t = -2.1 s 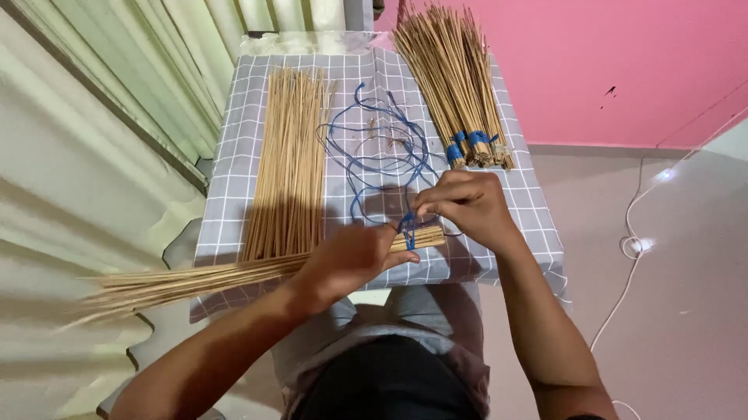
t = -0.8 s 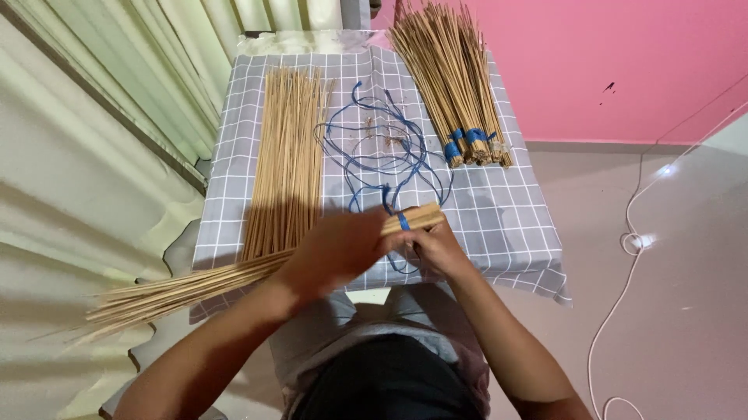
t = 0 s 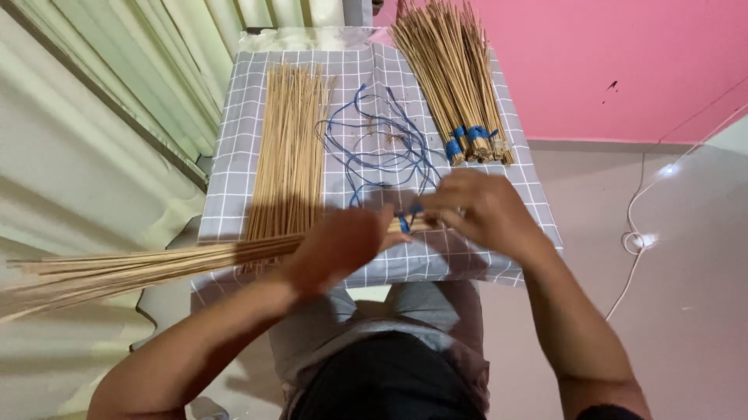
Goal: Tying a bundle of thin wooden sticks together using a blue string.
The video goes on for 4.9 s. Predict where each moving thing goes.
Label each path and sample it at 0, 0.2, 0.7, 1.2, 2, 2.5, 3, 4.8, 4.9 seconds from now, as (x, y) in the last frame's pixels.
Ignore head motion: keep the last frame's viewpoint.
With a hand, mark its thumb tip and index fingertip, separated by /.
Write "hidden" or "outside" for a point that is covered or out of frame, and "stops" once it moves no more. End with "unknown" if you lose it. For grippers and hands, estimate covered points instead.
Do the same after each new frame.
bundle of thin wooden sticks: (234, 252) (249, 268) (262, 271) (214, 253) (252, 269) (244, 260) (211, 249) hidden hidden
blue tying string: (408, 218) (415, 226) (407, 222) (378, 205) (412, 229) (385, 200) (381, 202) hidden hidden
left hand: (398, 242)/(384, 225) (410, 250)/(398, 229) (408, 238)/(390, 233) (368, 210)/(357, 195) (404, 257)/(396, 234) (384, 211)/(366, 202) (359, 216)/(353, 205) unknown
right hand: (430, 209)/(414, 208) (409, 200)/(407, 199) (397, 240)/(397, 210) (420, 246)/(405, 236) (404, 194)/(401, 191) (399, 220)/(386, 218) (424, 223)/(411, 218) (353, 255)/(353, 252) (369, 201)/(365, 204)

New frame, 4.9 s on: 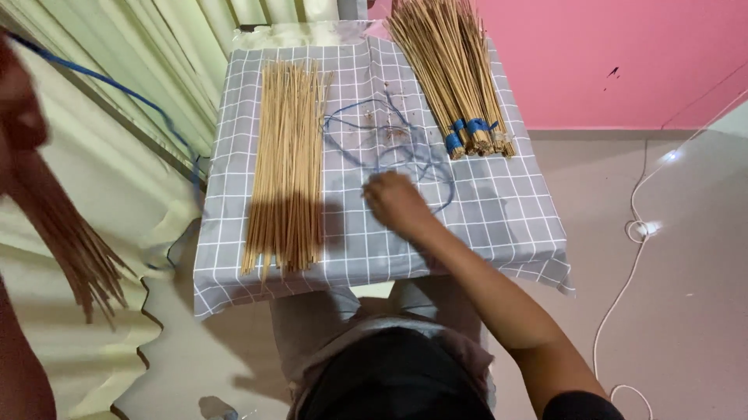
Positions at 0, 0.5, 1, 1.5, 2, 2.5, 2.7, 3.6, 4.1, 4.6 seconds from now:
bundle of thin wooden sticks: hidden (199, 241) (220, 299) (218, 301) (219, 226) (214, 219) (239, 234) (221, 216) (216, 220) (231, 248)
blue tying string: hidden (299, 148) (385, 218) (404, 227) (395, 188) (399, 193) (416, 205) (425, 185) (381, 167) (404, 220)
right hand: (365, 198)/(360, 201) (345, 199)/(326, 171) (389, 126)/(378, 128) (379, 137)/(368, 144) (403, 221)/(394, 224) (434, 206)/(419, 202) (428, 163)/(420, 158) (409, 130)/(400, 138) (399, 206)/(391, 201) (412, 195)/(403, 194)

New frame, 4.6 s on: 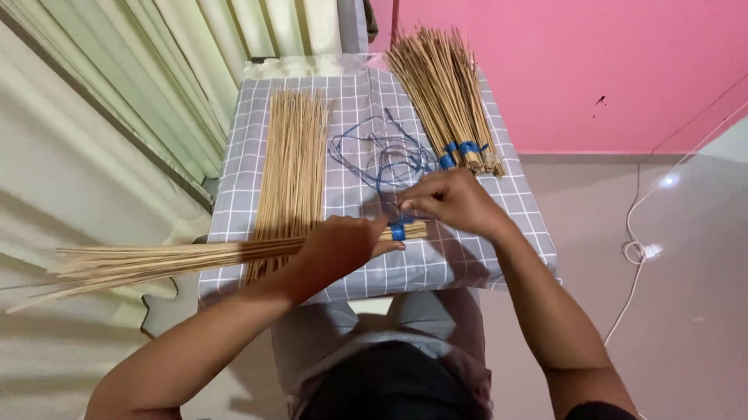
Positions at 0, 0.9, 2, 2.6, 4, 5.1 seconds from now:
bundle of thin wooden sticks: (240, 252) (224, 241) (215, 257) (251, 281) (284, 324) (356, 348)
blue tying string: (399, 228) (375, 201) (374, 207) (391, 229) (386, 241) (405, 257)
left hand: (397, 251)/(370, 235) (368, 202)/(347, 184) (351, 209)/(345, 206) (393, 239)/(375, 247) (389, 236)/(377, 268) (384, 250)/(397, 290)
right hand: (405, 204)/(398, 204) (413, 248)/(398, 238) (412, 245)/(401, 233) (390, 246)/(395, 249) (423, 263)/(410, 254) (448, 264)/(430, 263)

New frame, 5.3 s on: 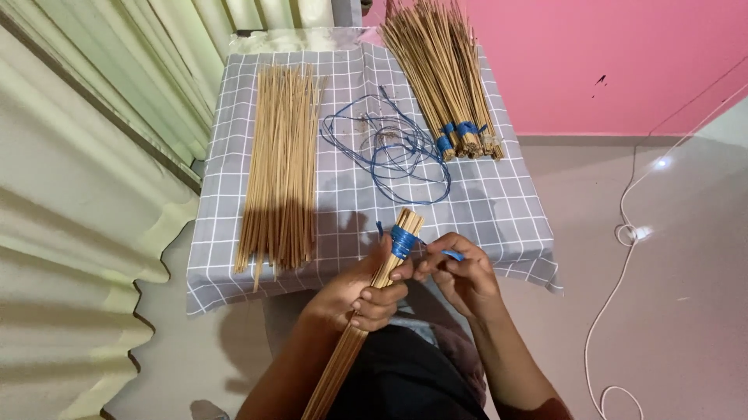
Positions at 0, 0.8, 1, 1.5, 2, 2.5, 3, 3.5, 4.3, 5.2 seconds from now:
bundle of thin wooden sticks: (353, 336) (357, 328) (362, 331) (362, 326) (366, 328) (366, 328) (370, 331) stops
blue tying string: (403, 243) (405, 238) (408, 247) (402, 244) (410, 247) (412, 247) (416, 248) stops
left hand: (381, 234)/(394, 275) (391, 224)/(409, 260) (398, 235)/(420, 266) (381, 230)/(386, 247) (398, 239)/(397, 243) (396, 239)/(397, 242) (410, 246)/(410, 246) (414, 250)/(412, 247) (422, 261)/(421, 259) (414, 246)/(408, 242)
right hand: (451, 268)/(432, 250) (420, 251)/(407, 251) (411, 243)/(396, 243) (407, 236)/(395, 238) (406, 236)/(401, 230) (408, 234)/(402, 227) (411, 232)/(405, 226) (426, 242)/(420, 234) (428, 249)/(428, 244) (426, 248)/(421, 242)

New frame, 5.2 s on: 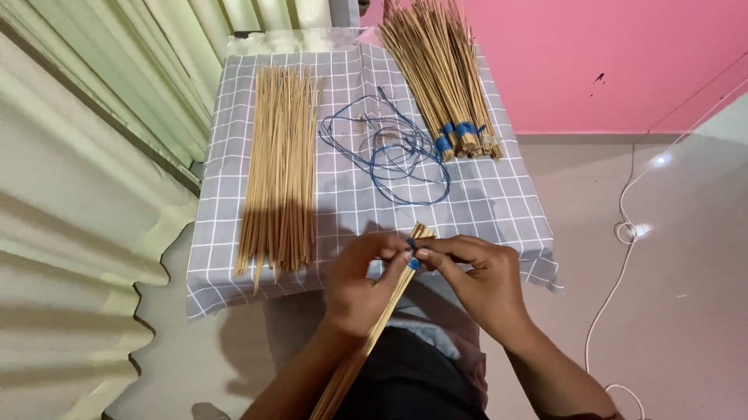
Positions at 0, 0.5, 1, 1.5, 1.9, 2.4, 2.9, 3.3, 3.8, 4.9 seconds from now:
left hand: (411, 248)/(405, 244) (414, 251)/(408, 241) (411, 257)/(407, 253) (415, 263)/(417, 259) (414, 259)/(412, 256) (419, 266)/(414, 261) (419, 261)/(411, 258) (418, 260)/(413, 253) (415, 260)/(411, 257) (423, 263)/(424, 255)
right hand: (422, 251)/(418, 244) (419, 248)/(415, 240) (425, 246)/(417, 243) (418, 247)/(409, 247) (408, 246)/(401, 247) (406, 250)/(399, 247) (404, 247)/(399, 242) (435, 253)/(422, 239) (427, 264)/(410, 259) (449, 273)/(434, 260)

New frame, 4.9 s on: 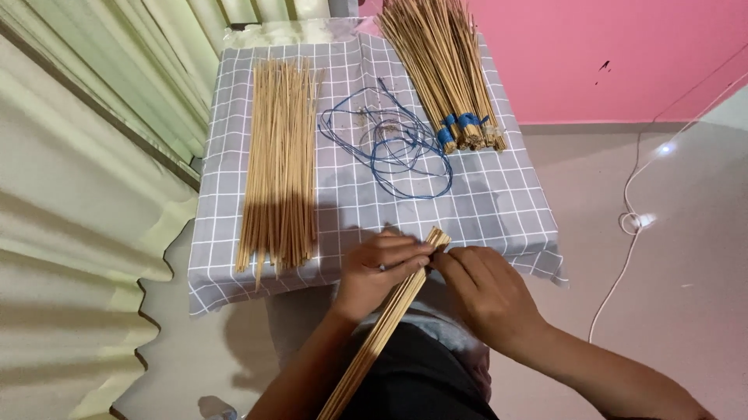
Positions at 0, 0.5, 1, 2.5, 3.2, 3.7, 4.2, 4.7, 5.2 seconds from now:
bundle of thin wooden sticks: (381, 330) (381, 330) (380, 329) (370, 328) (365, 326) stops
blue tying string: (429, 255) (428, 254) (426, 251) (413, 245) (403, 244) (402, 245) (405, 242) (403, 246) (407, 248)
left hand: (424, 260)/(425, 252) (420, 260)/(422, 245) (421, 243)/(417, 248) (405, 241)/(404, 246) (396, 235)/(395, 245) stops
right hand: (451, 269)/(436, 256) (447, 267)/(437, 265) (435, 265)/(443, 272) (417, 251)/(406, 243) (406, 245)/(402, 232) (409, 242)/(404, 236) (410, 238)/(407, 237) (412, 238)/(403, 233) (416, 237)/(396, 228)

